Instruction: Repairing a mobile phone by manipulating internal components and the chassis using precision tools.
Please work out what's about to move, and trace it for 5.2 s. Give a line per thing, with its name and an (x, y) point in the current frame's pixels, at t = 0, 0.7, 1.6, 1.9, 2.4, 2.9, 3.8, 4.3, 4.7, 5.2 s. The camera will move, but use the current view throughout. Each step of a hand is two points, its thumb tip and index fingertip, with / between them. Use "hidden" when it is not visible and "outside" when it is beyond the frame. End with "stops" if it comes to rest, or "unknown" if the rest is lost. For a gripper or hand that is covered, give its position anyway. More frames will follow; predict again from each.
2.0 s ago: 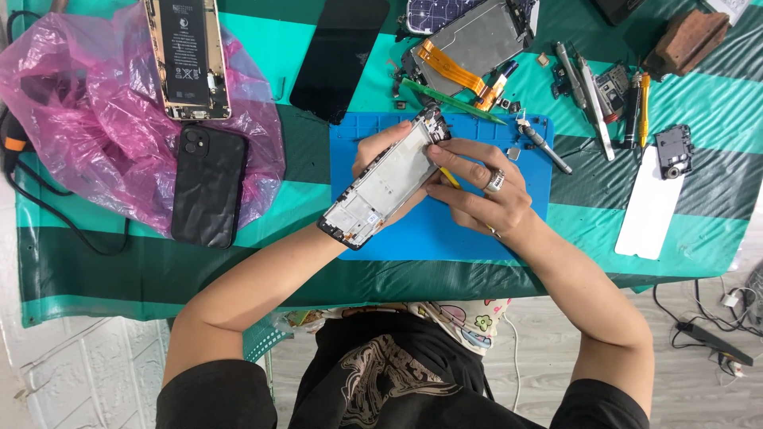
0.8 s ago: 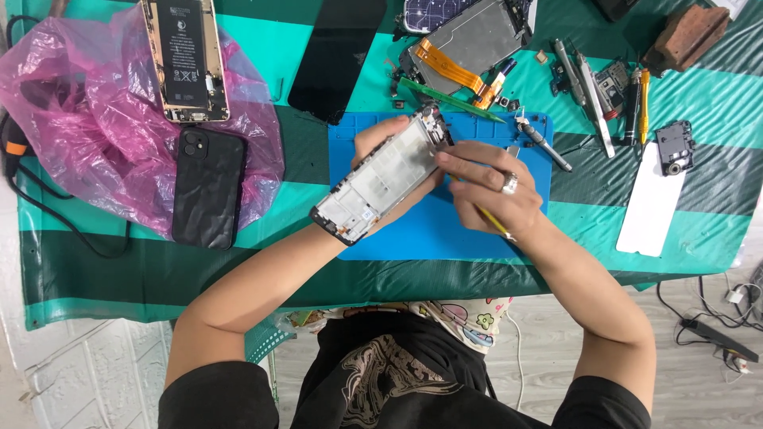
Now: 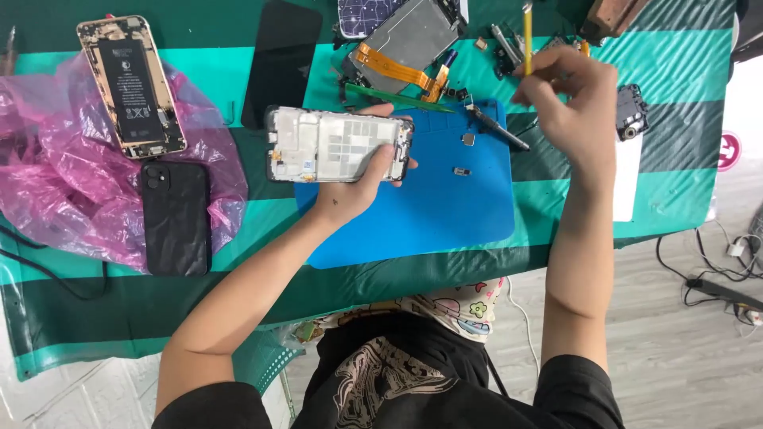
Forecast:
silver phone chassis with black rim: (340, 147) (347, 146) (356, 152) (361, 146) (374, 120) (386, 128) stops
thin yellow pry tool: (527, 42) (495, 63) (451, 145) (451, 152) (470, 91) (430, 139) (428, 138) (427, 138) (454, 100) (502, 87)
left hand: (395, 149)/(394, 108) (400, 164)/(403, 125) (405, 177)/(406, 155) (404, 161)/(400, 123) (385, 144)/(351, 99) (390, 147)/(392, 127) (376, 138)/(387, 146) (392, 144)/(389, 151) (388, 142)/(388, 151) (379, 140)/(376, 158)
right hand: (528, 81)/(517, 78) (514, 88)/(504, 85) (460, 139)/(461, 132) (466, 130)/(466, 134) (480, 91)/(485, 87) (435, 137)/(428, 135) (444, 133)/(439, 136) (446, 126)/(436, 127) (467, 96)/(470, 88) (524, 67)/(534, 67)

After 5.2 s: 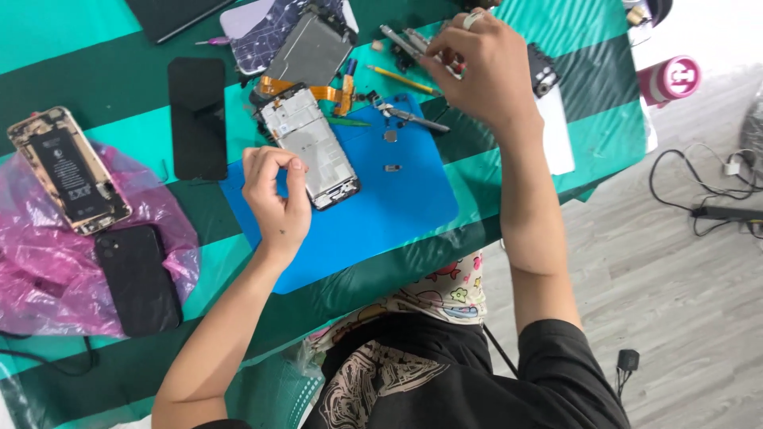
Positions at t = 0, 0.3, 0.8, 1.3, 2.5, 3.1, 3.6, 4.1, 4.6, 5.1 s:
black precision screwdriver: (474, 53) (474, 53) (474, 53) (474, 53) (526, 17) (523, 6) (554, 29) (547, 21) (540, 24) (537, 29)
black plastic motherboard cover: (540, 69) (523, 60) hidden hidden hidden hidden hidden hidden hidden hidden
right hand: (419, 55)/(428, 53) (528, 63)/(532, 55) (517, 59)/(522, 58) (502, 78)/(495, 67) (507, 21)/(514, 16) outside/(507, 4) outside/(551, 26) outside/(540, 21) outside/(533, 30) (495, 3)/(523, 31)

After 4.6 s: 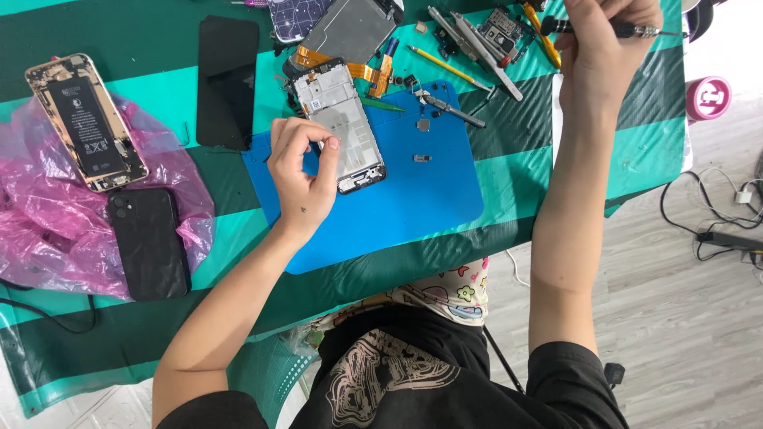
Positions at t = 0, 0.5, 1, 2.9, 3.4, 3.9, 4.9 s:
black precision screwdriver: (602, 27) (598, 32) (589, 33) (527, 11) hidden hidden (504, 22)
right hand: outside/(592, 33) outside/(580, 32) (551, 3)/(575, 35) (518, 28)/(525, 16) (500, 50)/(499, 40) (502, 54)/(492, 32) (456, 77)/(466, 67)

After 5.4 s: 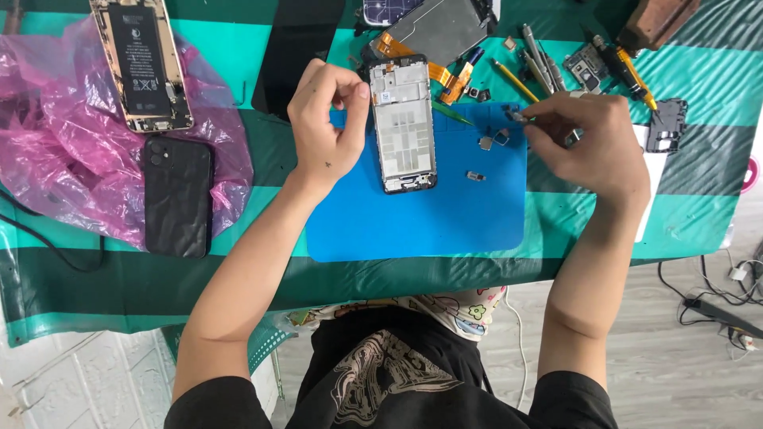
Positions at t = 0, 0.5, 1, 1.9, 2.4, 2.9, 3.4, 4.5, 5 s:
silver precision knife: (551, 127) (549, 108) (542, 118) (475, 149) (468, 153) (471, 154) stops
left hand: (363, 86)/(361, 100) (366, 87)/(364, 99) (364, 90)/(364, 100) (406, 119)/(391, 67) (407, 120)/(389, 71) stops
right hand: (529, 128)/(524, 120) (515, 107)/(524, 96) (510, 109)/(522, 110) (436, 172)/(441, 159) (426, 154)/(450, 156) (432, 151)/(450, 156) (432, 152)/(450, 158) stops

